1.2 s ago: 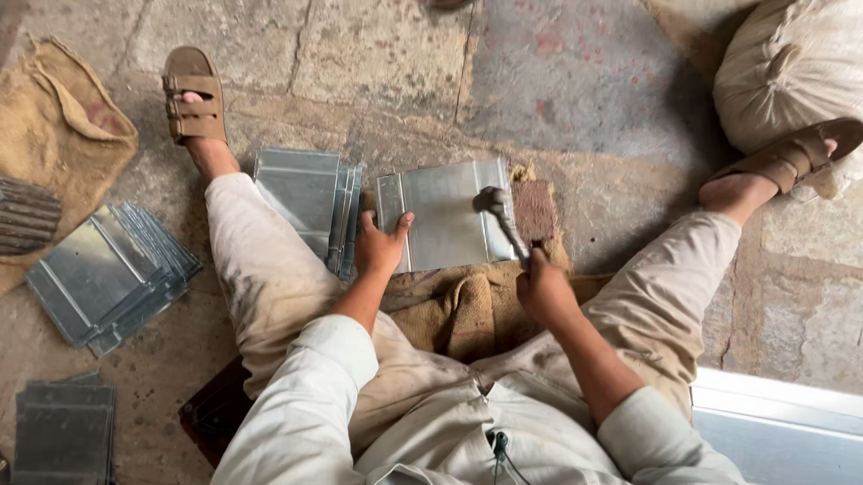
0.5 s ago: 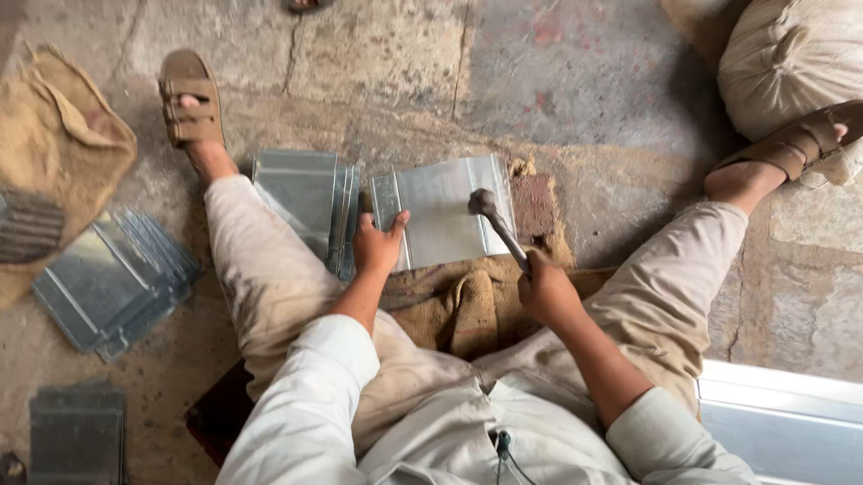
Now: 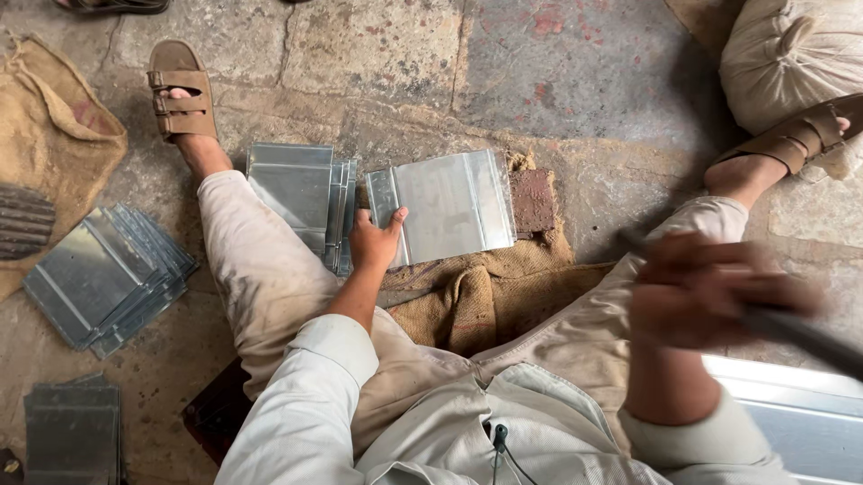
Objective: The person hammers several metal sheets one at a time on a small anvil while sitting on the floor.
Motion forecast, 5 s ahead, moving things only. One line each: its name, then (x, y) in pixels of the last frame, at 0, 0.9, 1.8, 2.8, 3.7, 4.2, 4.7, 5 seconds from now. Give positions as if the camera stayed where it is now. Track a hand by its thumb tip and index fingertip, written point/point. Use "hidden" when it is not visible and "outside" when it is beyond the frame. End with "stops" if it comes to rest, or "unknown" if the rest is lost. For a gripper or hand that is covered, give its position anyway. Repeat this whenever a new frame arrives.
metal hammer: (806, 337) (506, 231) (564, 164) (759, 339) (514, 239) (815, 347) (741, 142) (605, 264)
shiny grooved metal sheet: (440, 209) (435, 202) (435, 208) (433, 204) (432, 200) stops
right hand: (608, 229)/(612, 217) (530, 272)/(532, 265) (581, 224)/(582, 222) (600, 267)/(602, 256) (546, 277)/(548, 270) (700, 312)/(697, 280) (693, 255)/(659, 248) (567, 279)/(561, 274)

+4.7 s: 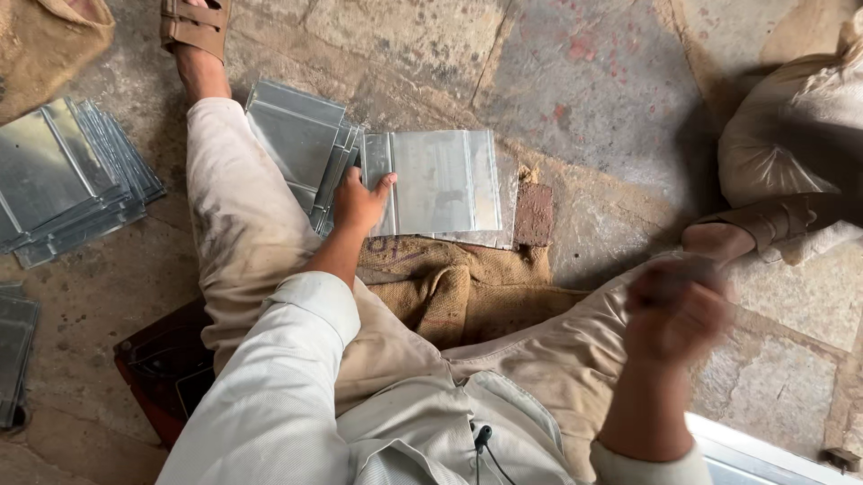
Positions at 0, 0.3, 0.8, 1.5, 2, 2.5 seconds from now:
metal hammer: (762, 209) (591, 292) (745, 311) (533, 262) (540, 263) (540, 255)
left hand: (397, 181)/(364, 182) (397, 179)/(363, 179) (398, 177)/(364, 179) (377, 172)/(353, 162) (382, 178)/(374, 172) (390, 176)/(376, 164)
right hand: (691, 300)/(660, 288) (552, 298)/(546, 292) (664, 327)/(634, 297) (539, 282)/(520, 299) (538, 276)/(522, 283) (542, 263)/(531, 277)

